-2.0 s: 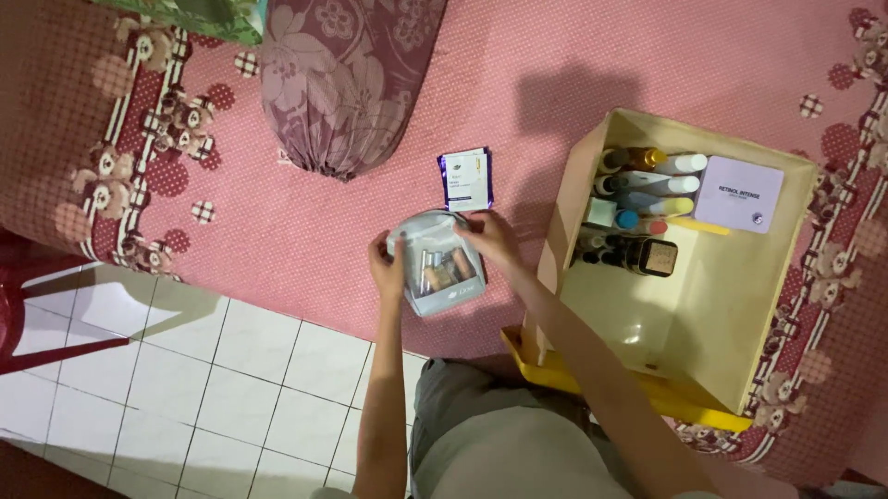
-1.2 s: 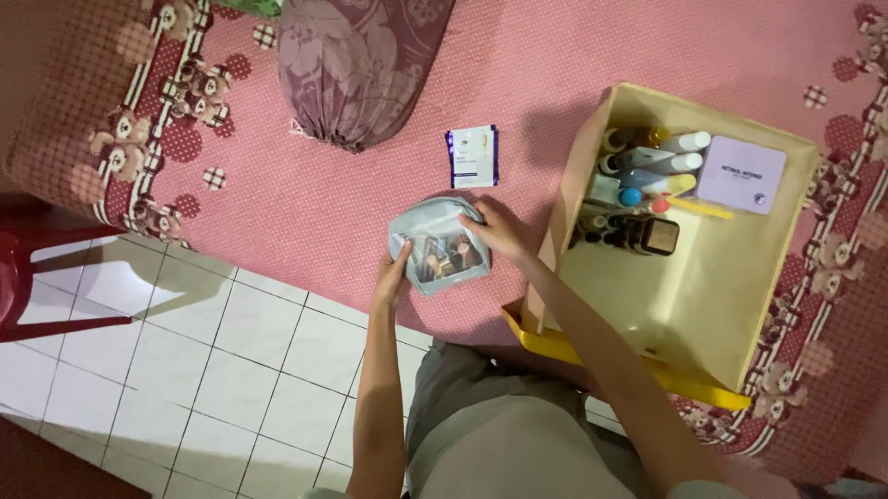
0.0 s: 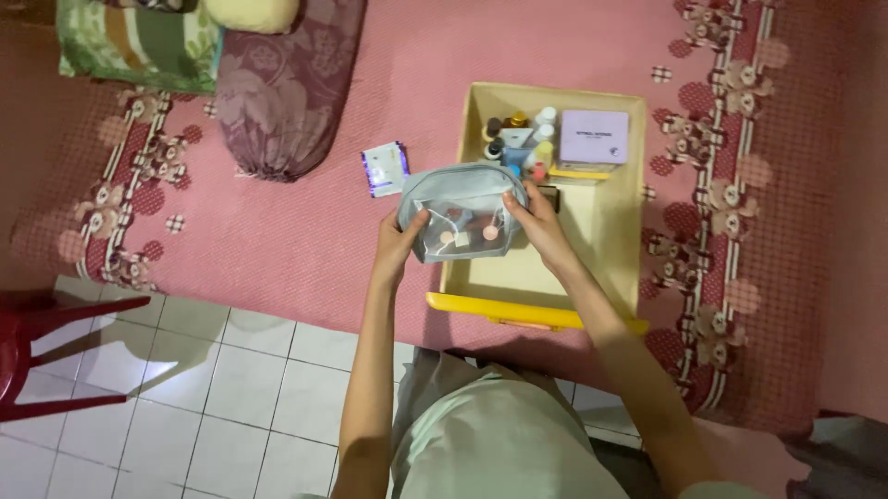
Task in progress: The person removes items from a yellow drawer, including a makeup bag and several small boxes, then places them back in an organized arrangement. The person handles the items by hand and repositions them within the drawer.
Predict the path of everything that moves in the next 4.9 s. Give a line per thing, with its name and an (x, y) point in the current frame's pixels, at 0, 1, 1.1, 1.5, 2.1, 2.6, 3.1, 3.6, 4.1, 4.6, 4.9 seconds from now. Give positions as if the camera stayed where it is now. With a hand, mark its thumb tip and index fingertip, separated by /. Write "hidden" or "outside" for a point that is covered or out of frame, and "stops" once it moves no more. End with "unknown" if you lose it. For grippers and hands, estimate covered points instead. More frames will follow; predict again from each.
translucent gray makeup bag: (461, 212) (541, 250) (539, 253) (531, 254) (523, 261) (575, 242) (601, 217) (583, 211) stops
left hand: (428, 211)/(423, 212) (528, 242)/(521, 213) (526, 245)/(523, 218) (526, 253)/(525, 223) (531, 267)/(529, 237) (549, 229)/(561, 193) (598, 181)/(599, 158) (596, 175)/(612, 160) (595, 170)/(606, 160) (589, 171)/(597, 160) (587, 171)/(595, 162)
right hand: (505, 193)/(505, 186) (583, 247)/(581, 224) (580, 249)/(579, 226) (554, 266)/(557, 235) (557, 264)/(553, 252) (611, 246)/(617, 238) (628, 209)/(636, 208) (608, 200)/(611, 202) (583, 237)/(613, 228) (599, 230)/(613, 213) (601, 231)/(616, 215)

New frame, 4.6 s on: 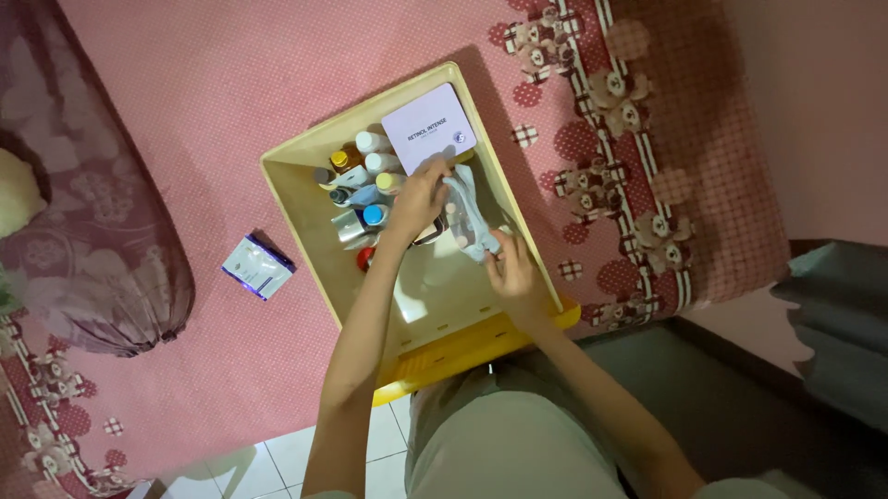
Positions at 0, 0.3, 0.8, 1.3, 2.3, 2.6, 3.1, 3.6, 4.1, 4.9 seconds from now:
translucent gray makeup bag: (468, 212) (469, 212) (473, 217) (479, 220) (480, 256) (471, 268) (473, 275) (500, 255) (472, 214) (464, 217)
left hand: (447, 189)/(447, 176) (444, 192)/(446, 180) (476, 193)/(459, 168) (477, 193)/(465, 171) (425, 255)/(461, 243) (421, 261)/(460, 248) (426, 259)/(434, 246) (460, 248)/(463, 238) (466, 241)/(472, 241) (465, 247)/(469, 246)
right hand: (487, 255)/(491, 232) (489, 257)/(495, 233) (489, 254)/(498, 243) (498, 251)/(506, 246) (529, 289)/(527, 285) (502, 282)/(514, 269) (501, 268)/(517, 269) (505, 252)/(517, 250) (477, 210)/(490, 216) (466, 215)/(457, 174)

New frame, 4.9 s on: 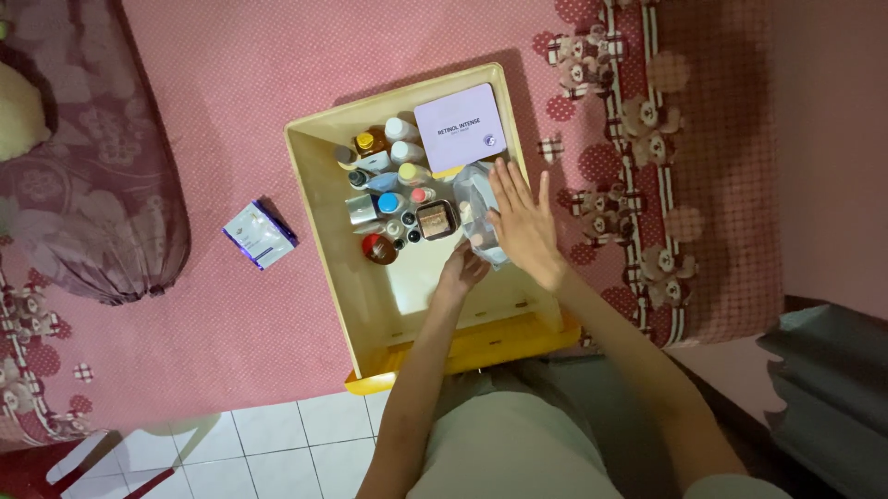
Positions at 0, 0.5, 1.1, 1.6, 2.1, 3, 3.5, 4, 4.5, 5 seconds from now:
translucent gray makeup bag: (480, 211) (485, 208) (488, 206) (489, 207) (496, 198) stops
left hand: (472, 240)/(476, 239) (474, 236)/(479, 239) (487, 224)/(469, 231) (489, 230)/(465, 239) (431, 248)/(418, 245) (426, 218)/(404, 212) (392, 258)/(387, 262) (390, 263)/(381, 267) (372, 323)/(369, 305) (303, 360)/(299, 342)
right hand: (490, 211)/(489, 168) (488, 200)/(482, 173) (504, 203)/(489, 180) (512, 202)/(490, 183) (483, 231)/(478, 221) (451, 239)/(451, 232) (444, 250)/(442, 240) (447, 256)/(443, 244) (446, 284)/(435, 267) (370, 309)/(359, 299)

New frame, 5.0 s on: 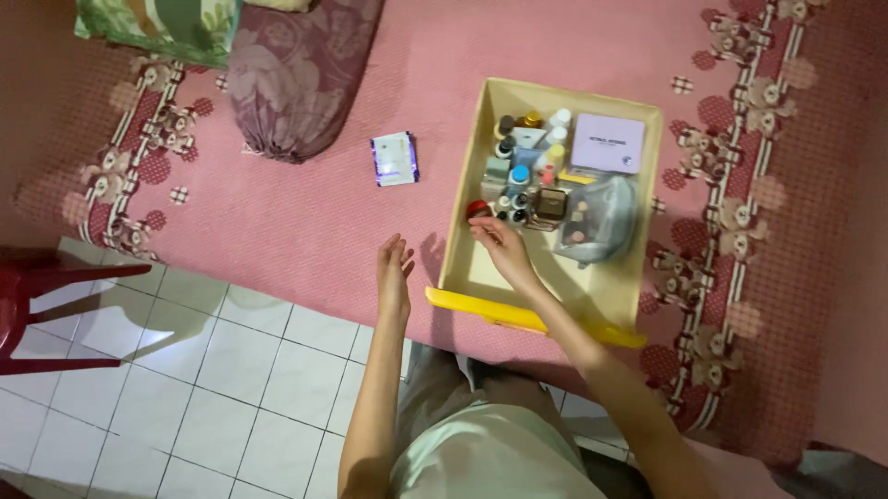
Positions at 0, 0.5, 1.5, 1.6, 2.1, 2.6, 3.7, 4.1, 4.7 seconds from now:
white and purple sachet: (394, 159) (394, 159) (379, 169) (379, 170) (372, 153) (439, 158) (524, 269) (524, 262) (528, 249)
left hand: (402, 242)/(398, 235) (346, 174)/(342, 174) (364, 176)/(360, 174) (364, 175)/(360, 174) (354, 162)/(351, 160) (414, 161)/(410, 157) (510, 268)/(507, 264) (512, 264)/(507, 259) (511, 226)/(507, 223)
right hand: (476, 229)/(470, 219) (393, 157)/(391, 146) (394, 162)/(397, 159) (395, 166)/(397, 165) (392, 144)/(391, 144) (469, 158)/(469, 158) (532, 281)/(531, 272) (535, 274)/(538, 262) (544, 251)/(537, 241)

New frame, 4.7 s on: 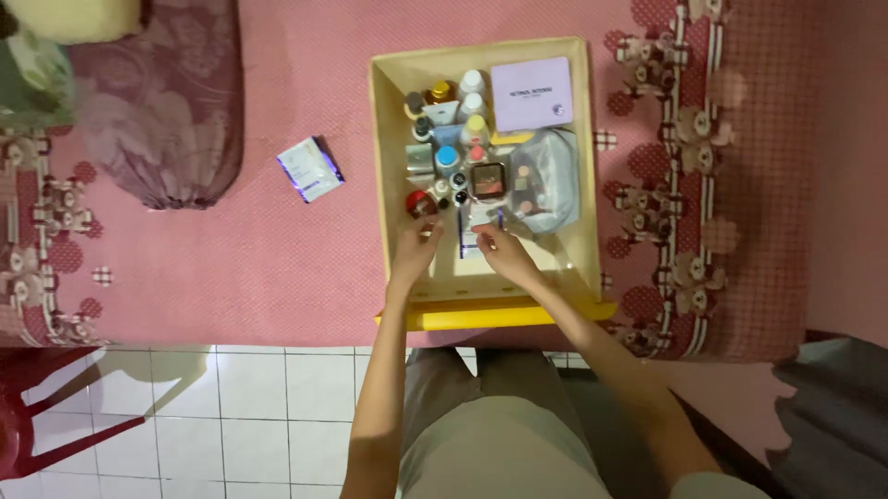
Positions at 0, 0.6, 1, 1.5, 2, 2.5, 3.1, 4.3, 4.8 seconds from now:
white and purple sachet: (309, 168) (309, 168) (309, 168) (312, 176) (316, 183) (312, 192) (297, 199) (478, 233) (476, 236)
left hand: (439, 222)/(436, 216) (263, 208)/(268, 201) (281, 198)/(280, 193) (292, 191)/(287, 185) (297, 195)/(294, 194) (291, 205)/(291, 201) (272, 214)/(266, 210) (464, 244)/(456, 236) (469, 248)/(457, 238)
right hand: (479, 242)/(470, 231) (335, 178)/(327, 169) (315, 171)/(309, 163) (317, 172)/(323, 164) (326, 176)/(329, 169) (319, 186)/(326, 182) (309, 194)/(313, 187) (499, 242)/(500, 232) (492, 243)/(495, 235)

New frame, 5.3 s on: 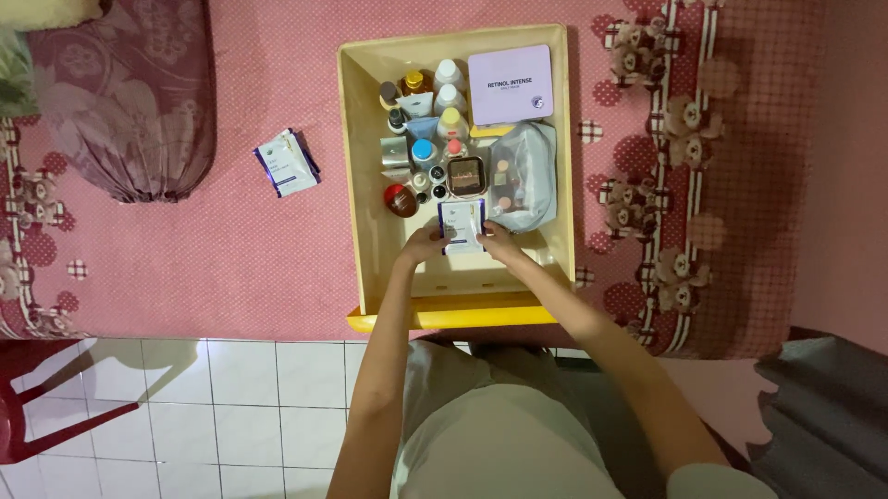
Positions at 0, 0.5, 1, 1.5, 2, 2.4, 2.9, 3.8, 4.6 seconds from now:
white and purple sachet: (286, 164) (286, 164) (286, 164) (286, 164) (286, 164) (289, 183) (301, 196) (294, 209) (411, 207)
left hand: (454, 242)/(446, 233) (445, 225)/(441, 216) (354, 217)/(362, 204) (253, 222)/(266, 215) (220, 197)/(231, 193) (258, 197)/(260, 192) (269, 205)/(269, 198) (269, 213)/(274, 213) (379, 215)/(379, 209)
right hand: (475, 237)/(485, 225) (474, 241)/(475, 229) (427, 223)/(419, 213) (315, 193)/(307, 183) (289, 170)/(283, 163) (302, 174)/(300, 168) (314, 196)/(315, 189) (300, 202)/(301, 189) (435, 210)/(438, 193)

